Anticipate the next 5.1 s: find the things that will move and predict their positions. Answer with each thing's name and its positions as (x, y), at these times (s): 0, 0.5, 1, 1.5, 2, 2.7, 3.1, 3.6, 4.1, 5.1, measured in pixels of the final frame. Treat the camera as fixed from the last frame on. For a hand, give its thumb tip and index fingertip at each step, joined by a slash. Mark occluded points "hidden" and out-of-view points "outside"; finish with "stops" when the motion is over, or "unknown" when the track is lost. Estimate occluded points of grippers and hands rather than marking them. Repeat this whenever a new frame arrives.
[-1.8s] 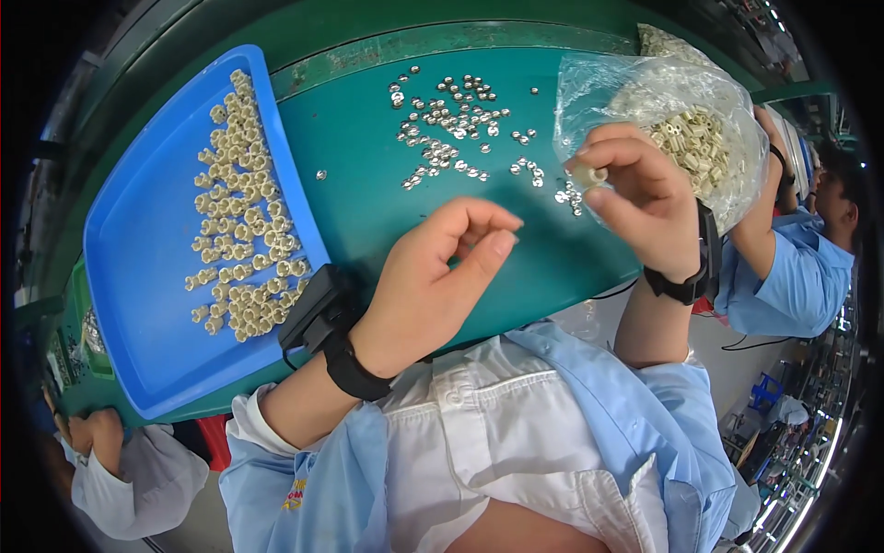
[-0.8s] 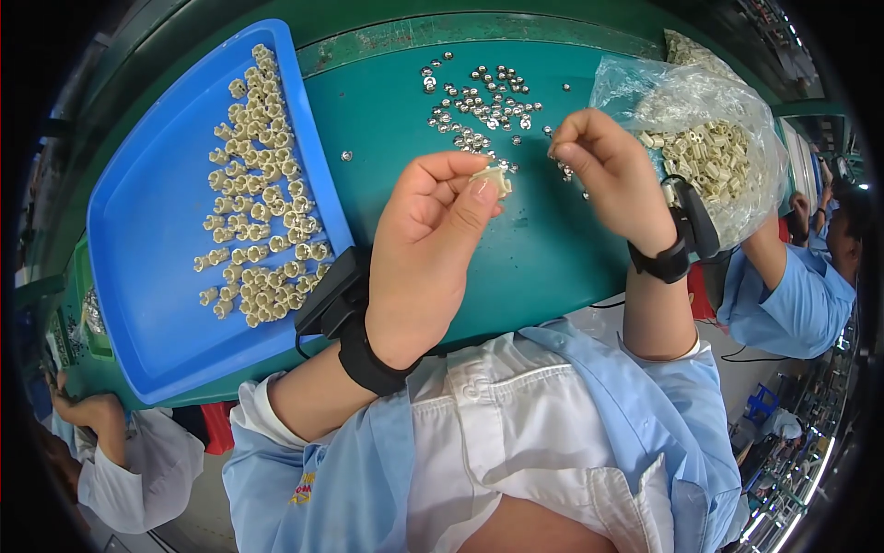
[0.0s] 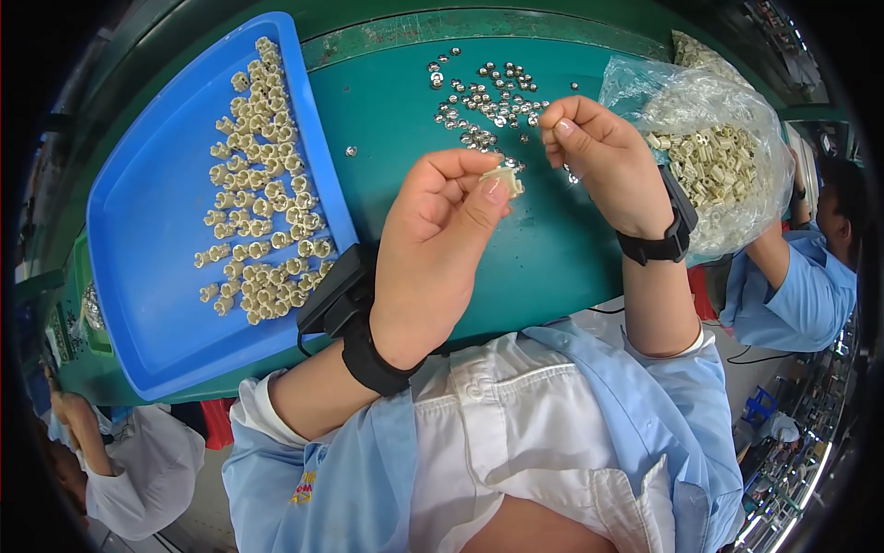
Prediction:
small silver metal disc: (552, 154) (541, 167) (528, 183) hidden hidden (520, 196) (524, 196) hidden hidden hidden
left hand: (500, 184)/(496, 161) (494, 181)/(499, 157) (487, 182)/(493, 162) (495, 191)/(502, 174) (499, 198)/(494, 177) (491, 209)/(488, 179) (488, 196)/(493, 167) (497, 205)/(500, 177) (494, 204)/(497, 177) (504, 208)/(495, 183)
right hand: (560, 125)/(542, 123) (568, 132)/(544, 117) (542, 178)/(530, 160) (530, 190)/(529, 177) (523, 198)/(524, 183) (533, 196)/(536, 179) (541, 197)/(543, 186) (532, 197)/(534, 192) (527, 196)/(531, 191) (539, 197)/(545, 199)

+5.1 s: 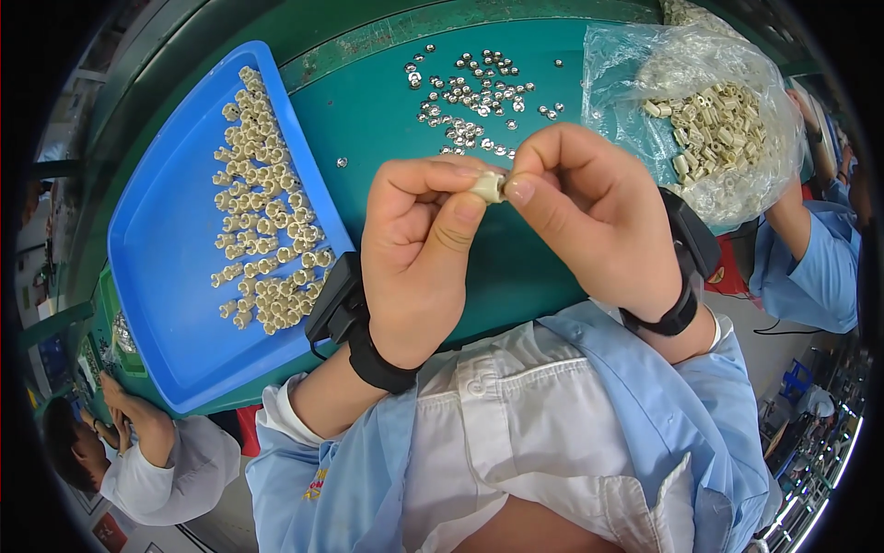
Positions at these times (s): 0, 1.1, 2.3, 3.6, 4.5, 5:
beige plastic socket housing: (489, 187) (487, 198) (245, 103) hidden hidden hidden
beige plastic socket housing: hidden hidden hidden (677, 128) (498, 186) (486, 178)
left hand: (479, 202)/(467, 178) (453, 186)/(474, 167) (541, 298)/(535, 272) (537, 229)/(536, 209) (500, 197)/(500, 168) (491, 188)/(484, 161)
right hand: (516, 186)/(526, 187) (508, 214)/(494, 173) (243, 106)/(244, 89) (671, 147)/(671, 124) (574, 144)/(575, 131) (573, 130)/(568, 121)

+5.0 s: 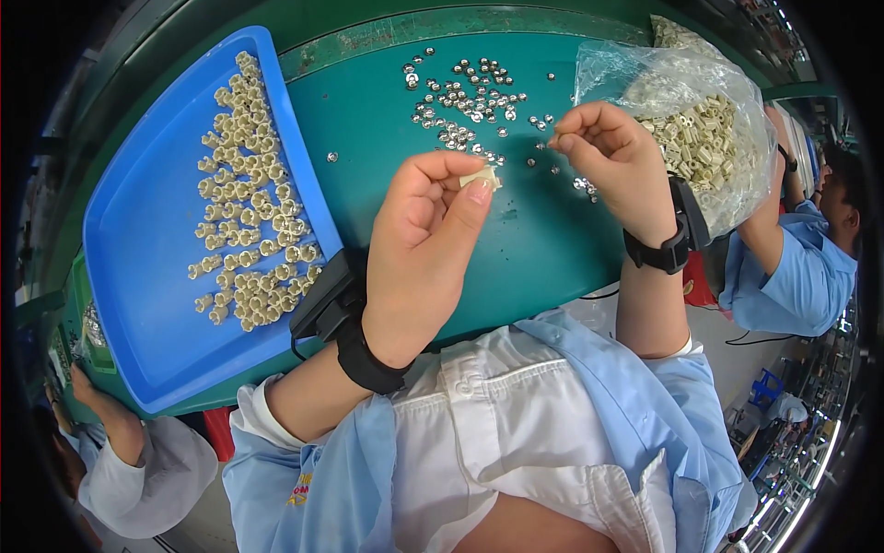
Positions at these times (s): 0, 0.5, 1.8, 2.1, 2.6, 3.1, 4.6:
beige plastic socket housing: (481, 180) (482, 180) (486, 193) (501, 197) (517, 215) (524, 221) (517, 218)
small silver metal disc: (554, 141) hidden (500, 189) (514, 193) hidden hidden hidden
left hand: (486, 189)/(480, 164) (485, 189)/(479, 164) (489, 205)/(480, 177) (495, 214)/(488, 185) (509, 231)/(510, 209) (512, 238)/(514, 220) (515, 241)/(509, 194)
right hand: (563, 140)/(558, 131) (566, 146)/(550, 134) (520, 187)/(517, 170) (529, 194)/(530, 187) (537, 209)/(533, 202) (534, 210)/(537, 203) (544, 219)/(544, 210)

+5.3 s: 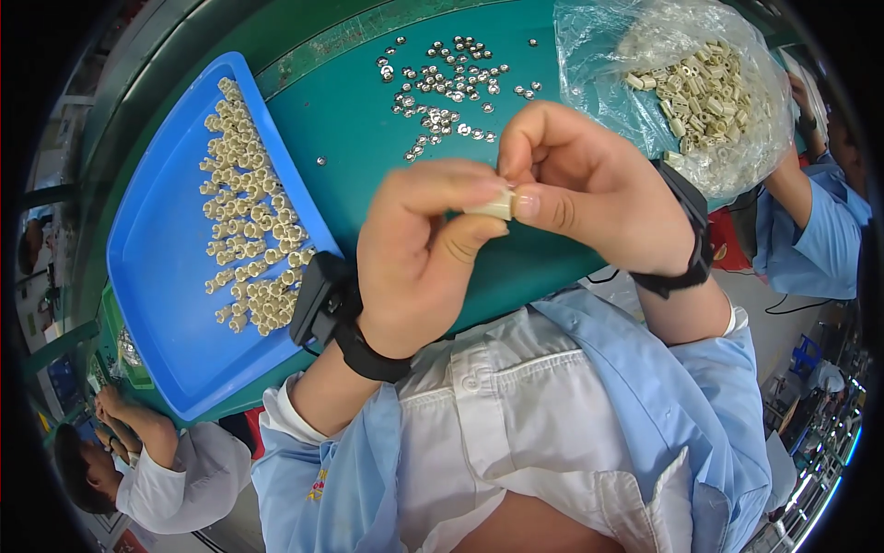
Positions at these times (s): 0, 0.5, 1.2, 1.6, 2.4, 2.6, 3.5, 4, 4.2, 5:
beige plastic socket housing: (492, 205) (474, 181) (221, 124) (222, 125) hidden hidden hidden hidden hidden hidden
beige plastic socket housing: hidden hidden hidden hidden hidden hidden (504, 178) (459, 167) (459, 165) (464, 173)
small silver metal disc: hidden hidden hidden hidden hidden hidden hidden hidden (517, 137) (500, 159)
left hand: (501, 229)/(487, 179) (463, 200)/(451, 141) (470, 254)/(463, 255) (478, 234)/(476, 222) (494, 187)/(489, 162) (474, 181)/(478, 161) (489, 185)/(489, 163) (455, 173)/(448, 154) (451, 172)/(447, 152) (447, 170)/(456, 145)
right hand: (514, 214)/(500, 180) (502, 203)/(475, 154) (229, 131)/(221, 114) (218, 126)/(216, 111) (647, 105)/(646, 100) (670, 131)/(676, 117) (527, 191)/(522, 160) (540, 133)/(531, 120) (535, 136)/(531, 126) (507, 151)/(501, 149)

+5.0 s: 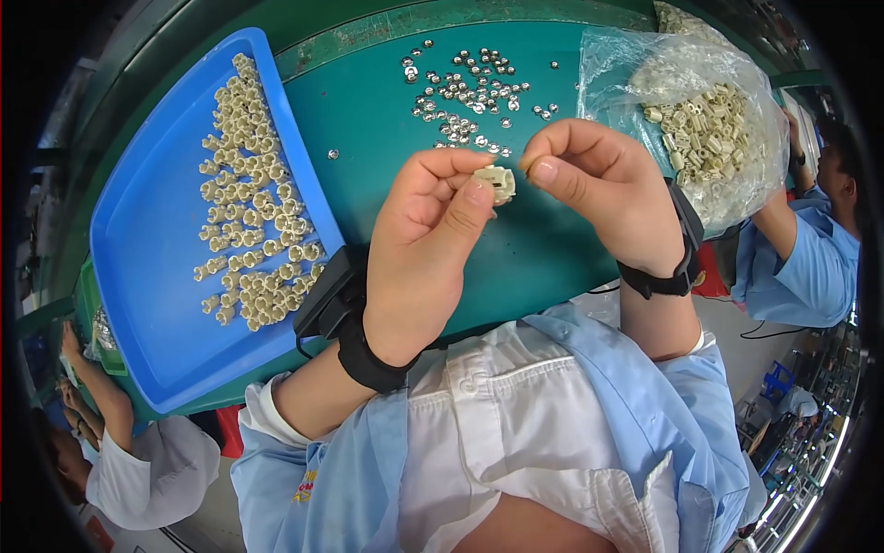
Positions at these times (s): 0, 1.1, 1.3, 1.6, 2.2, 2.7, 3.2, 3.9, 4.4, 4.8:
beige plastic socket housing: (495, 184) (494, 193) (482, 202) (484, 202) (479, 209) (467, 201) (489, 182) (481, 175) (471, 168) (472, 170)
small silver metal disc: (528, 174) hidden hidden hidden hidden hidden hidden hidden hidden (504, 167)
left hand: (480, 179)/(487, 155) (476, 185)/(491, 179) (464, 183)/(484, 184) (455, 181)/(484, 188) (437, 158)/(490, 204) (420, 166)/(480, 187) (491, 183)/(485, 170) (458, 157)/(478, 151) (428, 160)/(463, 149) (431, 162)/(461, 147)
right hand: (537, 168)/(529, 165) (521, 190)/(529, 180) (506, 200)/(520, 191) (508, 199)/(525, 191) (497, 206)/(503, 195) (502, 221)/(485, 180) (504, 184)/(473, 173) (525, 158)/(502, 122) (512, 175)/(492, 127) (516, 166)/(510, 127)

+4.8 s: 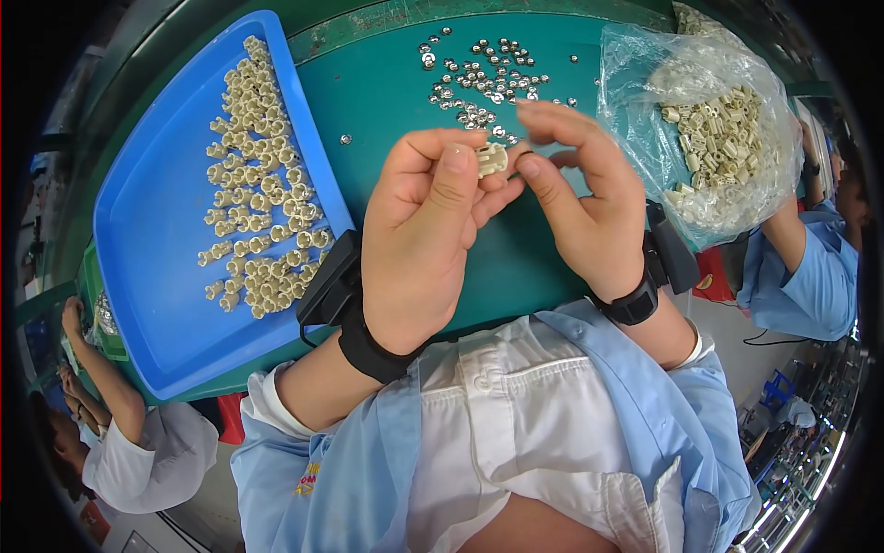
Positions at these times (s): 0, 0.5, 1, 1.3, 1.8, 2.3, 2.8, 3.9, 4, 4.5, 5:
beige plastic socket housing: (490, 160) (499, 166) (511, 178) (511, 176) (526, 190) (542, 219) (532, 215) (532, 114) (475, 95) (238, 85) (228, 96)
left hand: (448, 150)/(480, 136) (462, 152)/(487, 146) (493, 171)/(496, 153) (506, 178)/(503, 149) (520, 210)/(511, 191) (546, 229)/(550, 233) (533, 232)/(530, 207) (488, 197)/(470, 147) (519, 258)/(502, 210) (557, 304)/(554, 307) (553, 289)/(554, 284)
right hand: (534, 158)/(530, 118) (546, 160)/(534, 152) (535, 174)/(534, 165) (537, 173)/(536, 173) (538, 184)/(533, 181) (565, 204)/(553, 200) (551, 207)/(551, 199) (528, 142)/(535, 105) (477, 115)/(474, 82) (240, 98)/(236, 73) (227, 99)/(228, 79)

